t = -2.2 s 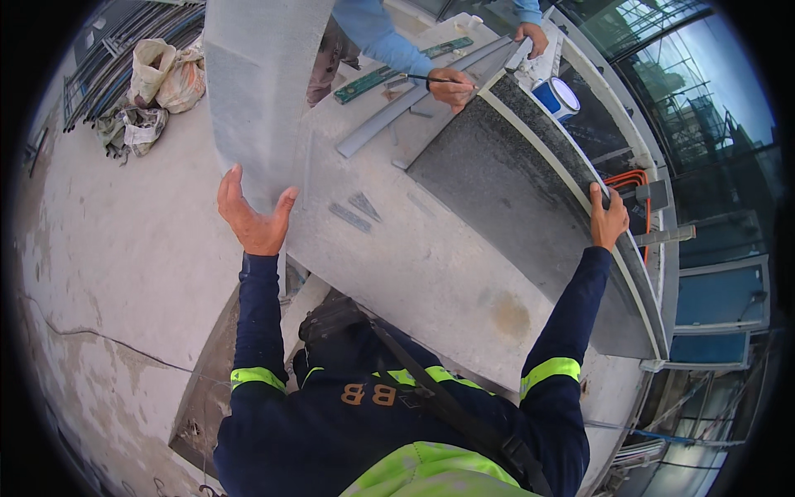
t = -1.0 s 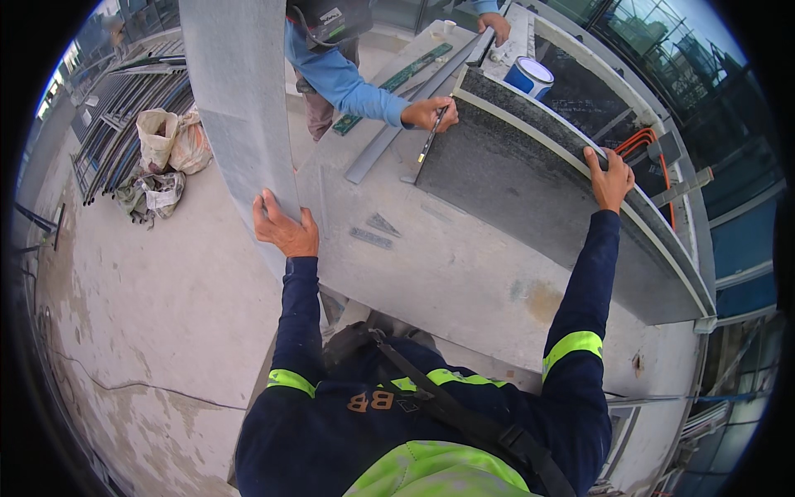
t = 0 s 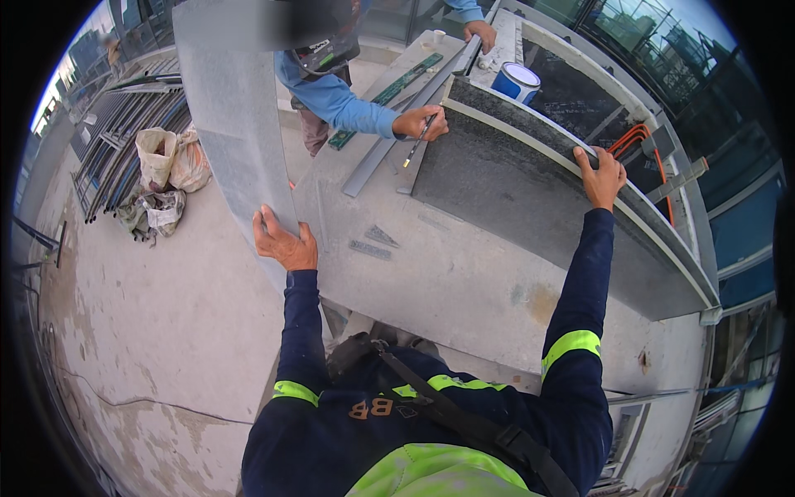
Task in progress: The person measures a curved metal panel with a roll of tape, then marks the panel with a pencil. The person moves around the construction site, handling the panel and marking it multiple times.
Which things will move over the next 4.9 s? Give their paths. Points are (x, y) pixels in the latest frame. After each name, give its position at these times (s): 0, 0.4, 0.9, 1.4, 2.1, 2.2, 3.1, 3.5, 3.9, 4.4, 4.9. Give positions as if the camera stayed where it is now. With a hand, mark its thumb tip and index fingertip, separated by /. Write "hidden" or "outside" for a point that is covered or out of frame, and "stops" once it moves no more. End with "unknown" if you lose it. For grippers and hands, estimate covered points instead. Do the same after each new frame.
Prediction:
black pencil: (420, 140) (420, 140) (420, 140) (420, 140) (553, 300) (561, 335) (613, 450) (675, 417) (705, 353) (696, 322) (693, 313)
right hand: (577, 151)/(592, 151) (575, 149)/(591, 147) (574, 150)/(590, 149) (500, 210)/(526, 180) (527, 286)/(522, 288) (538, 319)/(535, 321) (600, 430)/(600, 430) (663, 401)/(661, 403) (706, 336)/(705, 338) (703, 308)/(701, 308) (704, 305)/(702, 304)

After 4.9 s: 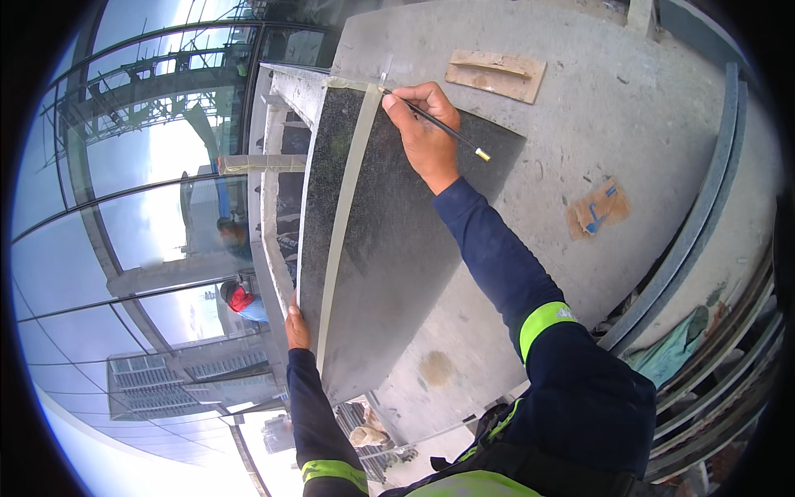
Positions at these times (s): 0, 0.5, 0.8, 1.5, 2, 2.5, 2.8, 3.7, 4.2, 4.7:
black pencil: (436, 123) (434, 128) (437, 131) (436, 137) (408, 67) (387, 75) (386, 72) (396, 71) (470, 92) (468, 96)
left hand: (291, 306)/(297, 292) (292, 306)/(298, 294) (292, 306)/(299, 296) (288, 311)/(294, 303) (284, 314)/(287, 309) (280, 309)/(285, 308) (280, 309)/(286, 309) (279, 307)/(288, 308) (292, 297)/(297, 295) (295, 292)/(298, 288)
right hand: (390, 100)/(396, 100) (389, 100)/(396, 100) (389, 102)/(396, 102) (394, 101)/(401, 101) (386, 55)/(384, 69) (378, 61)/(379, 77) (376, 62)/(378, 78) (377, 58)/(380, 73) (410, 75)/(419, 79) (404, 86)/(413, 87)

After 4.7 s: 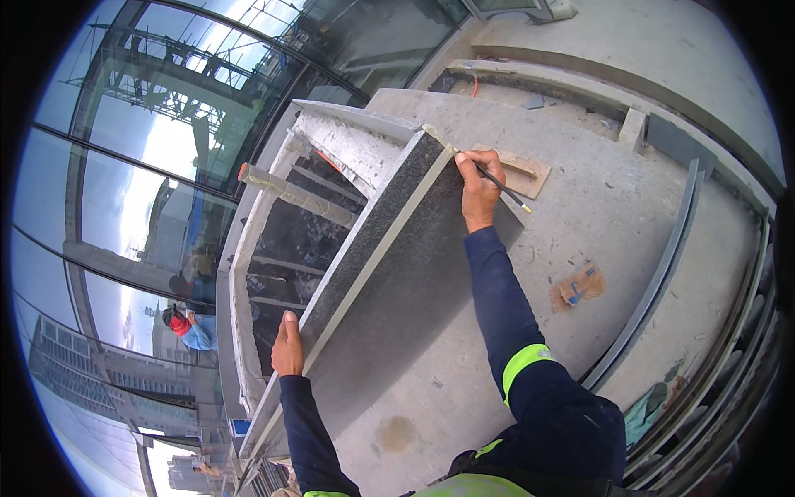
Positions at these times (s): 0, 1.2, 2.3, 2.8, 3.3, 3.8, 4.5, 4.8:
black pencil: (493, 180) (498, 185) (483, 465) (421, 494) (484, 483) (663, 442) (685, 442) (693, 441)
left hand: (290, 315)/(286, 316) (292, 317)/(288, 316) (416, 478)/(424, 473) outside outside (493, 459)/(495, 454) (596, 434)/(597, 426) (677, 379)/(672, 371)
right hand: (462, 155)/(467, 158) (464, 157)/(470, 158) (475, 452)/(467, 446) (415, 491)/(409, 486) (479, 482)/(479, 474) (656, 442)/(655, 441) (609, 492)/(608, 493) (693, 430)/(689, 428)

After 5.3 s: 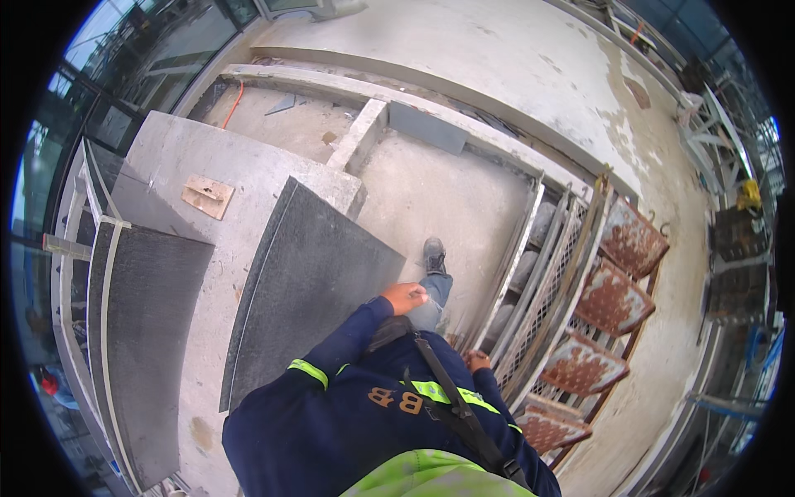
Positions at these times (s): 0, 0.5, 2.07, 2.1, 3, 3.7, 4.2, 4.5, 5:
black pencil: (516, 305) (551, 212) (331, 66) (327, 67) (178, 96) (111, 118) (100, 131) stops
left hand: (426, 296)/(424, 289) (458, 148)/(452, 147) (248, 83)/(247, 95) (237, 86)/(235, 98) (94, 128)/(86, 139) (78, 152)/(78, 173) stops
right hand: (471, 349)/(468, 350) (538, 204)/(535, 206) (325, 75)/(328, 78) (322, 74)/(324, 77) (173, 101)/(173, 104) (104, 125)/(104, 125) (93, 138)/(95, 138) stops

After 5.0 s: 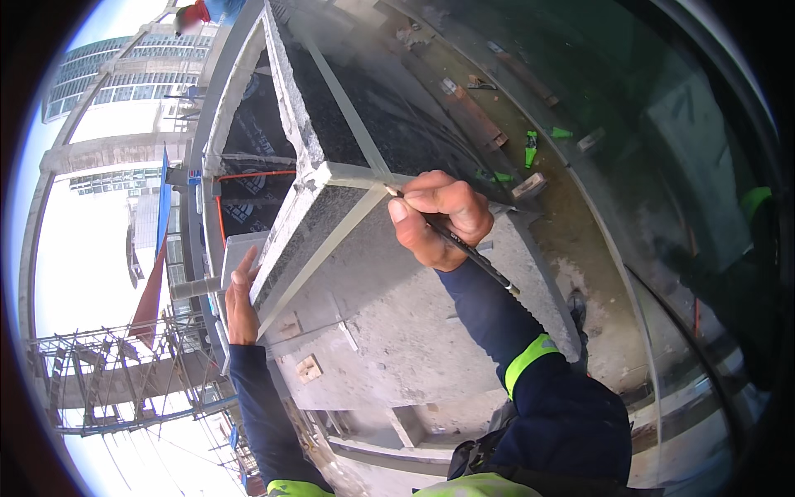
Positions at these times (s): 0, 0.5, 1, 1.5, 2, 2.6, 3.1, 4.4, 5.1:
black pencil: (456, 241) (454, 241) (474, 183) (471, 134) (469, 130) (469, 128) (472, 164) (473, 248) (518, 376)
left hand: (233, 274)/(249, 249) (233, 273)/(252, 248) (231, 272)/(248, 246) (232, 271)/(249, 245) (232, 270)/(249, 246) (233, 271)/(251, 247) (235, 272)/(252, 247) (241, 266)/(257, 244) (404, 386)/(387, 363)
right hand: (389, 210)/(415, 203) (387, 209)/(414, 207) (424, 172)/(430, 160) (410, 166)/(409, 163) (405, 161)/(402, 158) (404, 159)/(403, 157) (416, 116)/(396, 107) (415, 205)/(396, 167) (505, 374)/(503, 360)

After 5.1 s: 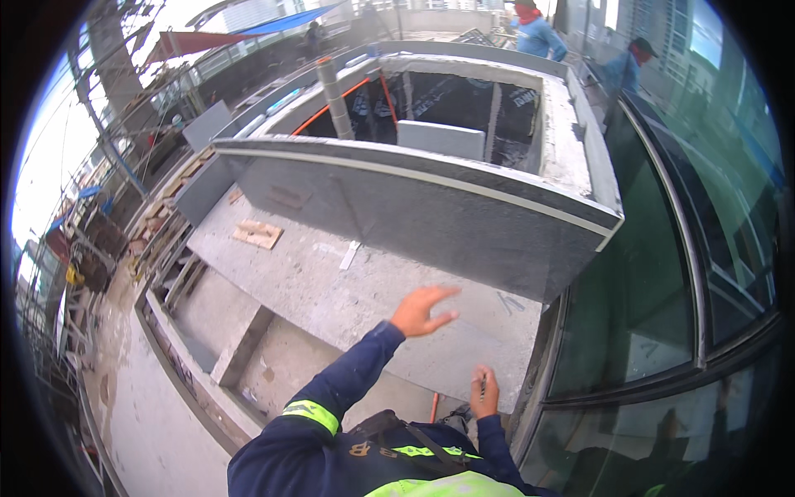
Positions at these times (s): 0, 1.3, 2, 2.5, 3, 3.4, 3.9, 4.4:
black pencil: (482, 386) (217, 329) (161, 286) (164, 203) (185, 176) (191, 177) (204, 172) (201, 163)
left hand: (449, 316)/(451, 292) (235, 422)/(237, 427) (199, 365)/(201, 368) (198, 354)/(202, 359) (157, 314)/(160, 318) (166, 288)/(168, 293) (169, 251)/(171, 255) (184, 234)/(186, 239)
right hand: (477, 378)/(480, 368) (223, 332)/(206, 323) (164, 290)/(161, 288) (162, 210)/(165, 207) (184, 180)/(187, 178) (188, 184)/(192, 181) (199, 179)/(205, 180) (198, 169)/(201, 170)

